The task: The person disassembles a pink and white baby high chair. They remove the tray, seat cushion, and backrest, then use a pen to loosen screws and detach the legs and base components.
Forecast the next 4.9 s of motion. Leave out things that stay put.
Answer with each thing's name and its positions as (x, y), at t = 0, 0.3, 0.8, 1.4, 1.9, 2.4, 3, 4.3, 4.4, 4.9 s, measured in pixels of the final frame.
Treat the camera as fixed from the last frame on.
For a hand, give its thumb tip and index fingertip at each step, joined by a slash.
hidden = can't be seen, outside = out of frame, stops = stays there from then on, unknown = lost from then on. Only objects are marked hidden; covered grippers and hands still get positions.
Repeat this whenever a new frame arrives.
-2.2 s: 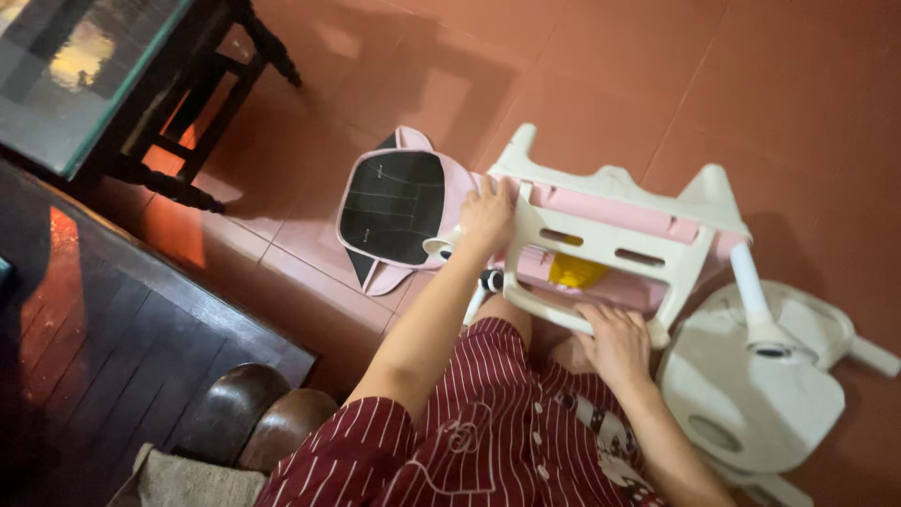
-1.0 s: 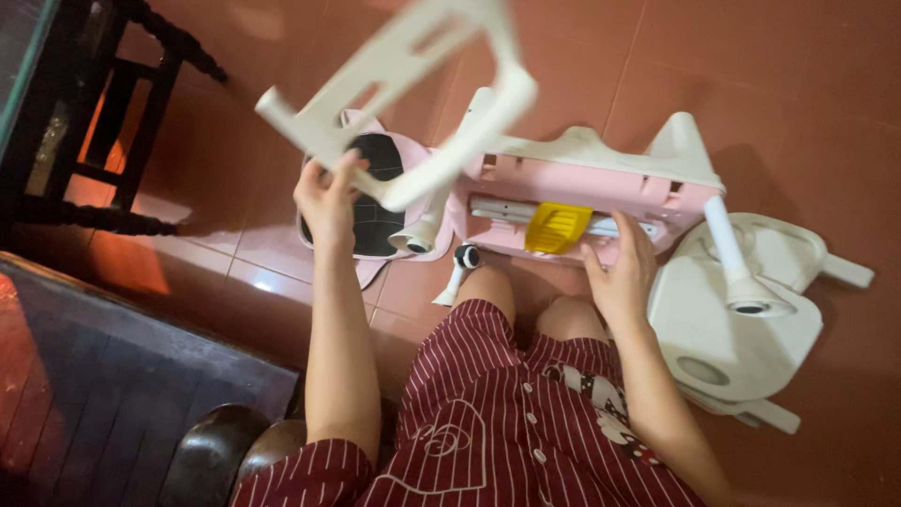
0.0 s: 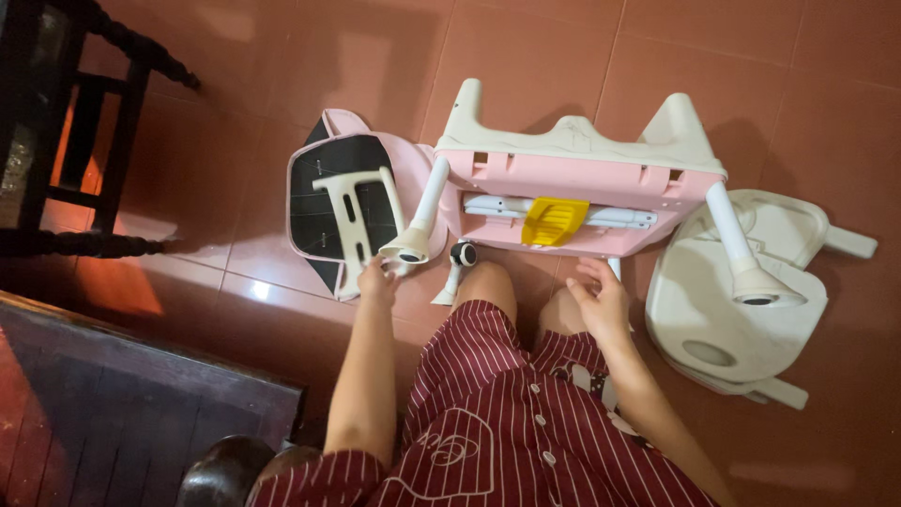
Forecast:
pink and white high chair seat: (577, 180) (577, 180) (565, 180) (571, 160) (516, 209) (545, 147) (545, 147) (545, 147) (545, 147) (562, 172)
clear ballpoint pen: hidden hidden hidden hidden hidden hidden outside (649, 12) (764, 31) (794, 169)
white chair leg with flared foot: (738, 249) (738, 249) (737, 242) (723, 226) hidden hidden hidden hidden (706, 232) (706, 232)
left hand: (379, 248)/(384, 252) (371, 209)/(391, 216) (439, 204)/(417, 208) (448, 172)/(437, 160) (166, 100)/(104, 76) outside outside (146, 21)/outside (291, 48)/outside (462, 178)/(416, 145)
right hand: (570, 280)/(583, 259) (636, 257)/(642, 238) (707, 220)/(695, 234) (704, 208)/(720, 176) (425, 131)/(425, 104) (106, 69)/(72, 38) outside (690, 39)/(700, 34) (765, 98)/(779, 94) (768, 201)/(769, 200)

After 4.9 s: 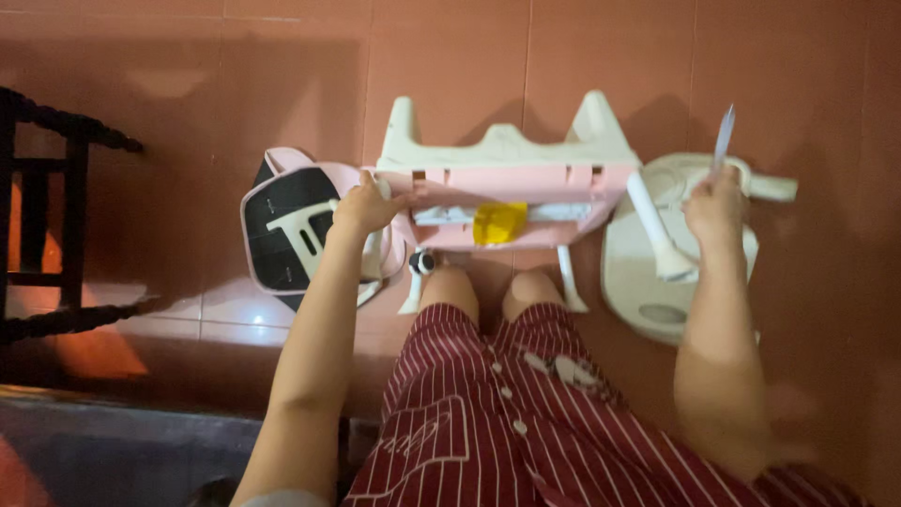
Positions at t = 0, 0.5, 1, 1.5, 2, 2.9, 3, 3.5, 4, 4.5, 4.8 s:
pink and white high chair seat: (507, 180) (508, 166) (486, 174) (516, 140) (464, 166) (510, 192) (513, 193) (520, 200) stops
clear ballpoint pen: (722, 145) (686, 147) (671, 286) (654, 319) (609, 333) (685, 303) (704, 334) (692, 339) (690, 339) (694, 346) (679, 342)
white chair leg with flared foot: (653, 228) (655, 221) (622, 322) (621, 303) (563, 322) (641, 395) (642, 396) (643, 390) (643, 390) (642, 390) (639, 381)
left hand: (410, 202)/(358, 175) (391, 204)/(380, 211) (344, 244)/(332, 252) (374, 229)/(365, 231) (512, 216)/(436, 171) (639, 259)/(564, 173) (644, 265)/(566, 180) (656, 290)/(585, 191) (656, 291)/(586, 193) (658, 293)/(589, 199) (659, 290)/(587, 203)
right hand: (704, 180)/(705, 177) (639, 198)/(665, 181) (604, 320)/(637, 320) (595, 325)/(625, 341) (558, 345)/(591, 348) (657, 356)/(674, 310) (697, 333)/(693, 324) (706, 344)/(681, 322) (709, 345)/(679, 323) (713, 339)/(684, 321) (690, 325)/(669, 319)

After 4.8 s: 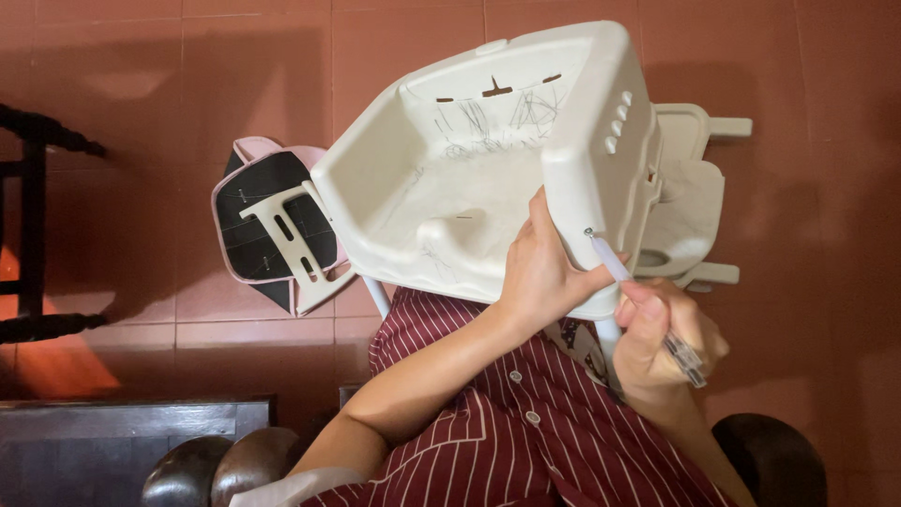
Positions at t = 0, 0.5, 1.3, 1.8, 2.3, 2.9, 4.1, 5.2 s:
pink and white high chair seat: (486, 176) (486, 173) (482, 145) (471, 141) (460, 146) (452, 134) (457, 124) (462, 109)
clear ballpoint pen: (648, 308) (660, 252) (665, 203) (628, 241) (620, 249) (761, 180) (607, 283) (762, 204)
white chair leg with flared foot: (611, 349) (620, 366) (629, 340) (625, 346) (616, 351) (610, 327) (593, 312) (618, 296)
left hand: (627, 259)/(554, 176) (622, 245)/(549, 164) (616, 305)/(619, 301) (597, 307)/(589, 301) (586, 318)/(582, 306) (589, 299)/(584, 293) (532, 141)/outside (538, 89)/outside
right hand: (658, 291)/(638, 286) (658, 218)/(639, 236) (668, 168)/(648, 197) (619, 214)/(617, 222) (612, 219)/(603, 225) (718, 211)/(704, 220) (581, 281)/(563, 271) (824, 210)/(746, 190)

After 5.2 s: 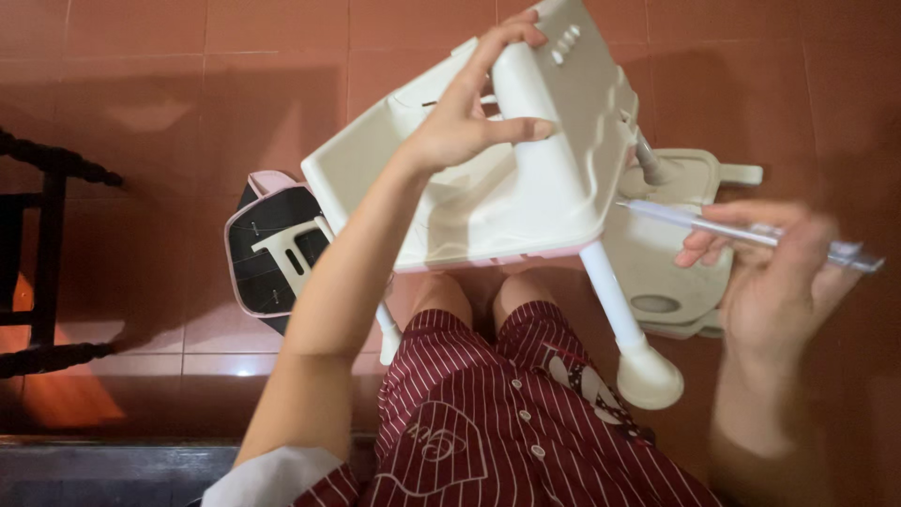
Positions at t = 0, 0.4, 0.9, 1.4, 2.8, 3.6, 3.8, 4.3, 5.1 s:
pink and white high chair seat: (476, 152) (465, 157) (467, 155) (465, 154) (469, 144) (459, 141) (459, 141) (461, 134) (465, 132)
clear ballpoint pen: (746, 234) (671, 156) (668, 172) (670, 170) (658, 101) (635, 96) (645, 96) (648, 217) (660, 315)
white chair leg with flared foot: (622, 321) (613, 331) (606, 327) (609, 328) (610, 318) (630, 304) (609, 323) (584, 310) (624, 334)
left hand: (543, 135)/(540, 43) (566, 132)/(566, 49) (567, 127)/(566, 43) (574, 126)/(569, 40) (603, 229)/(627, 244) (611, 236)/(642, 251) (568, 236)/(572, 241) (495, 36)/(454, 12) (518, 13)/outside
right hand: (800, 238)/(732, 221) (623, 138)/(645, 141) (619, 153)/(646, 160) (621, 150)/(647, 157) (602, 99)/(626, 109) (581, 89)/(602, 100) (592, 82)/(607, 97) (618, 221)/(596, 215) (620, 315)/(601, 320)

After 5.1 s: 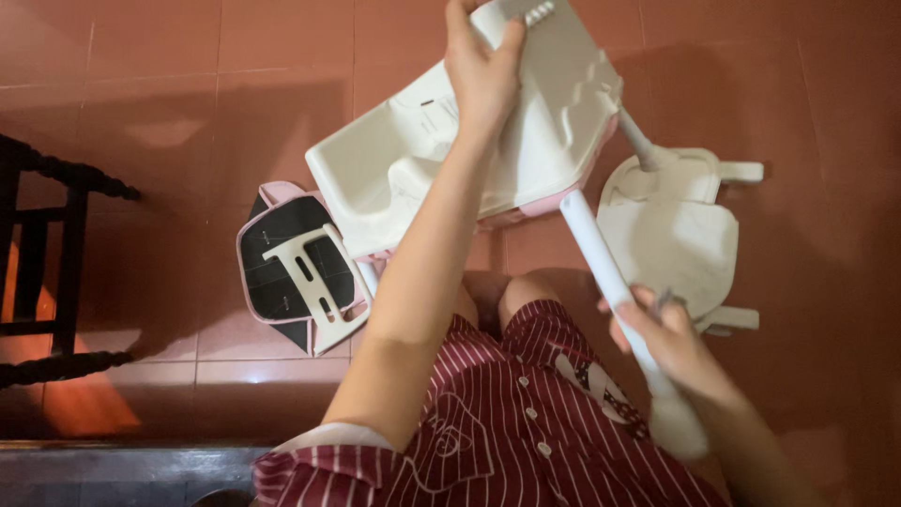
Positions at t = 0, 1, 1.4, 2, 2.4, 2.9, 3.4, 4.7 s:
pink and white high chair seat: (467, 134) (505, 110) (494, 103) (460, 155) (472, 138) (458, 134) (469, 108) (511, 148)
clear ballpoint pen: (660, 303) (585, 281) (597, 266) (642, 230) (671, 234) (729, 237) (656, 287) (674, 131)
white chair leg with flared foot: (626, 313) (582, 258) (587, 267) stops
left hand: (515, 22)/(486, 5) (518, 24)/outside (514, 49)/(453, 24) (467, 120)/(426, 83) (397, 146)/(376, 103) (333, 129)/(332, 101) (306, 91)/(329, 103) (543, 54)/(529, 61)
right hand: (621, 304)/(604, 311) (579, 292)/(593, 282) (600, 277)/(602, 274) (682, 195)/(642, 203) (699, 176)/(676, 175) (702, 235)/(697, 219) (609, 312)/(627, 277) (643, 134)/(615, 144)

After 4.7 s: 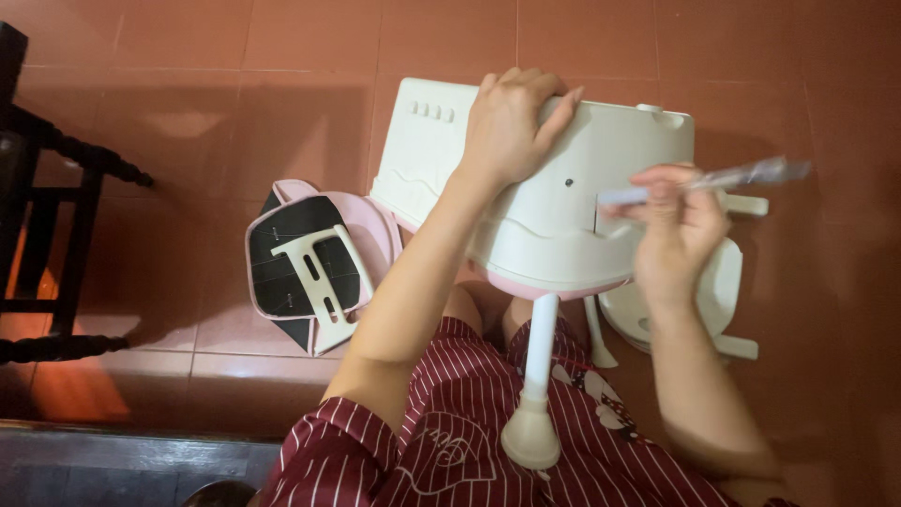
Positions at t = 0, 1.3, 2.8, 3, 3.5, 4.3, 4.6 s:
pink and white high chair seat: (535, 183) (524, 182) (558, 180) (537, 184) (518, 200) (493, 224) (485, 223)
clear ballpoint pen: (701, 184) (662, 184) (561, 212) (605, 247) (615, 323) (692, 242) (656, 207)
left hand: (575, 96)/(559, 101) (574, 87)/(555, 96) (475, 177)/(461, 197) (463, 194)/(439, 214) (528, 171)/(476, 167) (527, 212)/(486, 144) (528, 199)/(487, 148)
right hand: (670, 185)/(640, 190) (626, 168)/(615, 172) (545, 214)/(542, 217) (583, 237)/(575, 227) (584, 309)/(568, 302) (665, 228)/(646, 203) (636, 192)/(600, 189)

